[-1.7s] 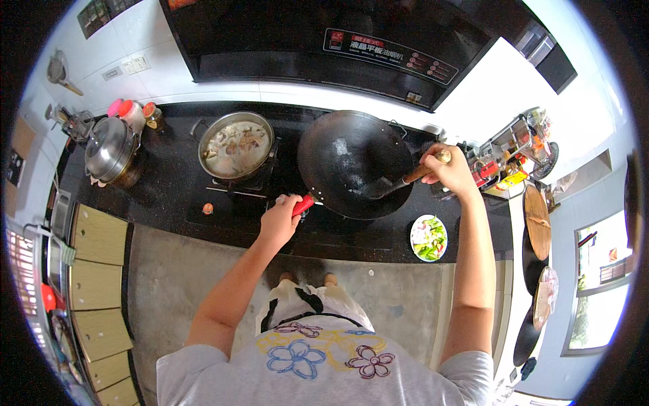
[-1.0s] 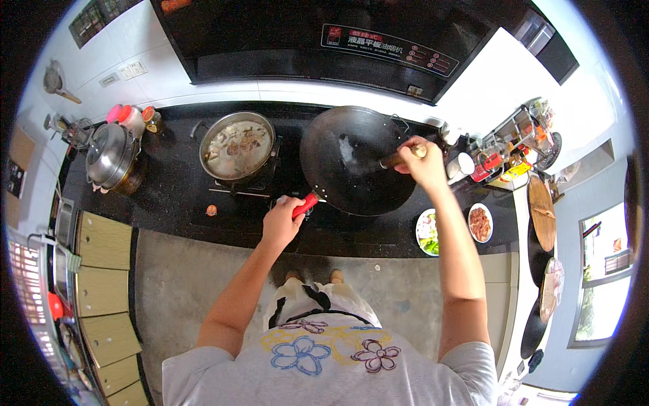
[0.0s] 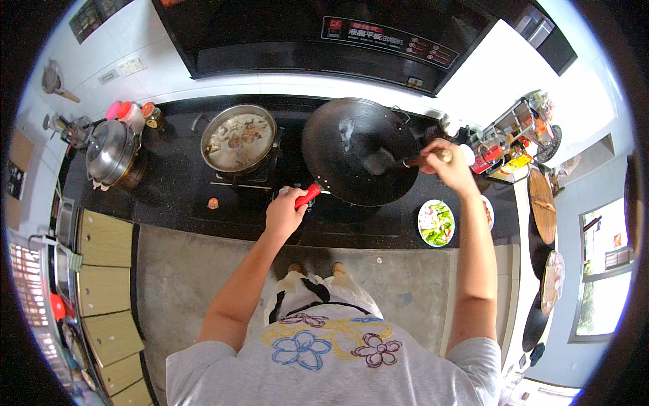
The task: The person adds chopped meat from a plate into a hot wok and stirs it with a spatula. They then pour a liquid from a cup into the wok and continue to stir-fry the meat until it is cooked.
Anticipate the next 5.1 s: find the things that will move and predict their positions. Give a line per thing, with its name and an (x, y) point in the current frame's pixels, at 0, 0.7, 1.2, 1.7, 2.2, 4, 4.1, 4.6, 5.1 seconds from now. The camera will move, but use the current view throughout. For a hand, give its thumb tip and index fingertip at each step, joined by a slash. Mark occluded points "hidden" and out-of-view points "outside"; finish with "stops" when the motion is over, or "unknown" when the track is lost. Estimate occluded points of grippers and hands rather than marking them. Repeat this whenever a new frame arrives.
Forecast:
metal spatula with wooden handle: (406, 162) (390, 144) (394, 154) (390, 152) (382, 160) (370, 233) stops
white plate of sliced green peppers: (436, 223) (436, 223) (436, 223) (436, 223) (436, 223) (441, 208) (438, 208) (360, 200) (361, 179)
clump of chopped pale fatty pork: (429, 213) (429, 213) (429, 213) (429, 213) (429, 213) (436, 189) (434, 188) (373, 179) (380, 163)
left hand: (305, 205)/(303, 191) (303, 202)/(302, 190) (306, 202)/(305, 190) (304, 201)/(303, 188) (302, 204)/(301, 191) (419, 240)/(412, 217) (415, 239)/(409, 216) (326, 215)/(334, 196) (324, 197)/(327, 181)
right hand: (426, 154)/(425, 155) (415, 147)/(413, 145) (419, 150)/(417, 147) (415, 160)/(414, 159) (385, 202)/(379, 194) (430, 242)/(440, 232) (427, 241)/(438, 231) (403, 218)/(389, 212) (383, 208)/(384, 194)

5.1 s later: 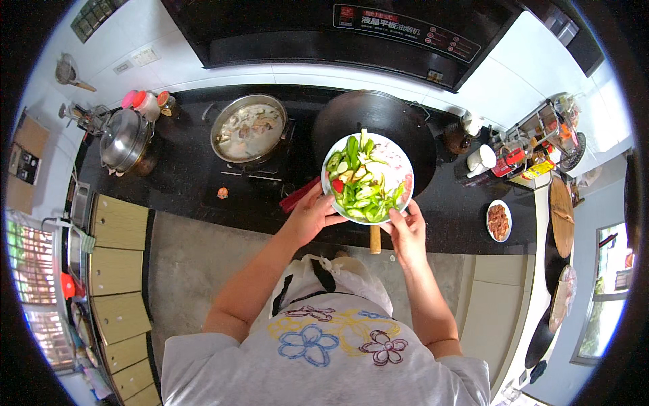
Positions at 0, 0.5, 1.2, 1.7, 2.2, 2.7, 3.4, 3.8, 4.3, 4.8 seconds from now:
white plate of sliced green peppers: (367, 179) (349, 182) (338, 172) (339, 164) (333, 162) (332, 164) (333, 168) (332, 167) (334, 164) (336, 164)
clump of chopped pale fatty pork: (390, 162) (373, 168) (361, 162) (364, 136) (401, 129) (381, 149) stops
left hand: (330, 195)/(336, 177) (320, 199)/(325, 179) (311, 184)/(321, 172) (309, 180)/(317, 163) (301, 175)/(311, 161) (299, 178)/(309, 162) (300, 180)/(312, 166) (300, 181)/(311, 165) (302, 177)/(314, 163) (303, 176)/(315, 162)
right hand: (392, 210)/(394, 195) (387, 196)/(398, 173) (369, 182)/(366, 159) (373, 148)/(372, 134) (405, 136)/(403, 128) (400, 156)/(396, 142) (360, 173)/(353, 161) (375, 155)/(374, 145) (406, 153)/(400, 143) (396, 143)/(392, 139)

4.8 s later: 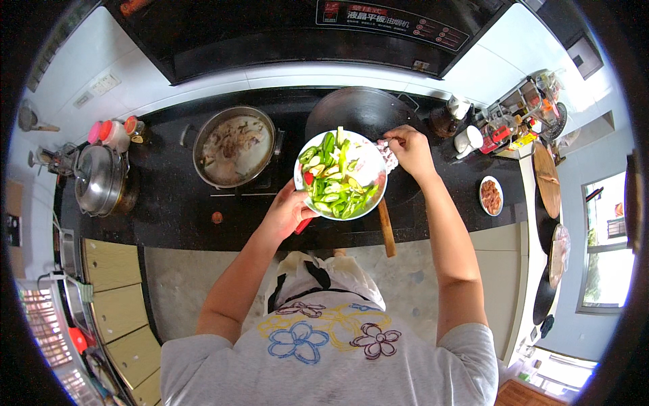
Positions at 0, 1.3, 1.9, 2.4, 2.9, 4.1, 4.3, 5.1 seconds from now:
right hand: (392, 142)/(388, 138) (366, 180)/(359, 165) (352, 191)/(351, 171) (364, 177)/(360, 165) (371, 150)/(367, 144) (387, 126)/(381, 122) (393, 130)/(388, 124) (368, 170)/(370, 162)

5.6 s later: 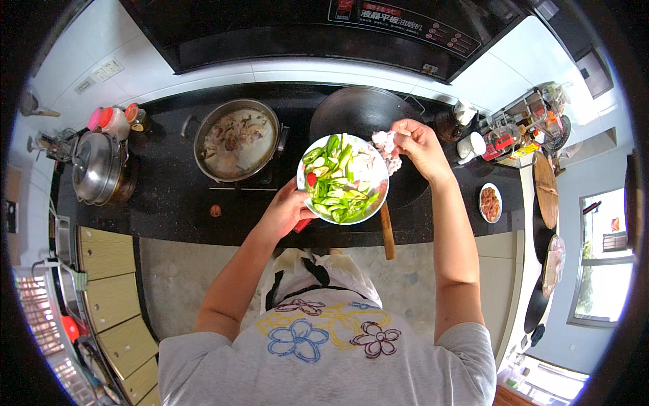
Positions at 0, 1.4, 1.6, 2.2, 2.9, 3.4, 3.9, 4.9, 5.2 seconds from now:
white plate of sliced green peppers: (343, 179) (344, 179) (342, 179) (346, 181) (348, 180) (347, 179) (343, 175) (386, 173) (470, 202)
left hand: (306, 191)/(315, 175) (307, 191)/(315, 174) (307, 192)/(315, 175) (308, 191)/(318, 173) (308, 191)/(317, 171) (309, 189)/(317, 171) (308, 188)/(315, 168) (341, 185)/(341, 166) (399, 202)/(397, 180)
right hand: (393, 139)/(389, 134) (372, 163)/(364, 155) (382, 153)/(373, 141) (358, 191)/(352, 181) (369, 185)/(367, 175) (361, 184)/(357, 176) (371, 174)/(365, 167) (375, 214)/(391, 191) (433, 221)/(447, 204)

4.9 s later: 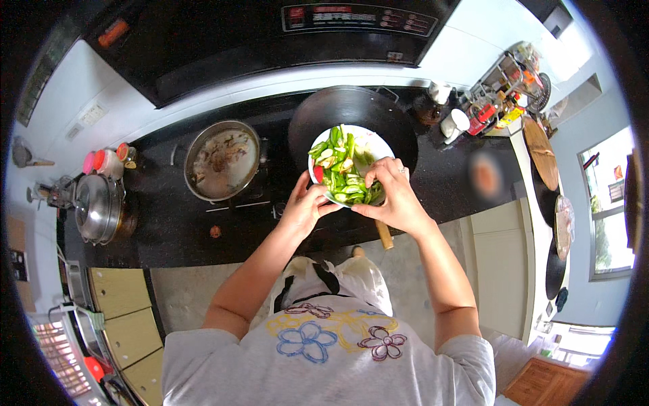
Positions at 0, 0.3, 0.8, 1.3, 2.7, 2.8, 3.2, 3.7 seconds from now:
metal spatula with wooden handle: (383, 231) (383, 231) (383, 231) (383, 231) (394, 158) (412, 158) (398, 153) (384, 148)
white plate of sliced green peppers: (351, 166) (452, 179) (476, 187) (449, 189) (435, 208) stops
clump of chopped pale fatty pork: (369, 146) (369, 146) (369, 146) (369, 146) (369, 146) (366, 153) (365, 147) (328, 128)
left hand: (324, 186)/(321, 168) (384, 193)/(379, 172) (433, 208)/(423, 187) (419, 211)/(407, 196) (309, 212)/(300, 195) stops
right hand: (360, 208)/(370, 183) (420, 205)/(432, 185) (463, 188)/(470, 178) (440, 208)/(441, 199) (404, 171)/(404, 162) (422, 157)/(423, 151) (412, 129)/(409, 131) (398, 144)/(397, 144)

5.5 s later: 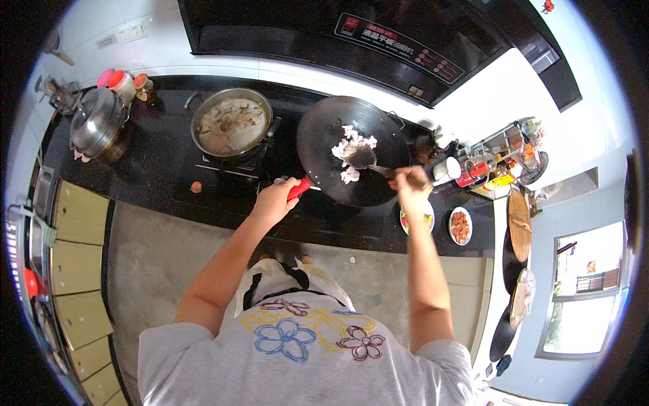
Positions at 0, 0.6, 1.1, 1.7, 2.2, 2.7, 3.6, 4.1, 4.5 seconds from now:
metal spatula with wooden handle: (387, 173) (391, 153) (385, 185) (393, 166) (383, 167) (393, 175) (394, 168) (390, 149) (367, 164)
clump of chopped pale fatty pork: (352, 149) (347, 136) (353, 142) (354, 147) (347, 137) (349, 157) (352, 135) (346, 136) (346, 144)
right hand: (399, 175)/(400, 176) (406, 151)/(403, 153) (393, 193)/(394, 193) (402, 152)/(405, 156) (398, 163)/(397, 165) (413, 155)/(412, 160) (410, 159)/(408, 163) (393, 154)/(394, 147) (376, 185)/(369, 179)

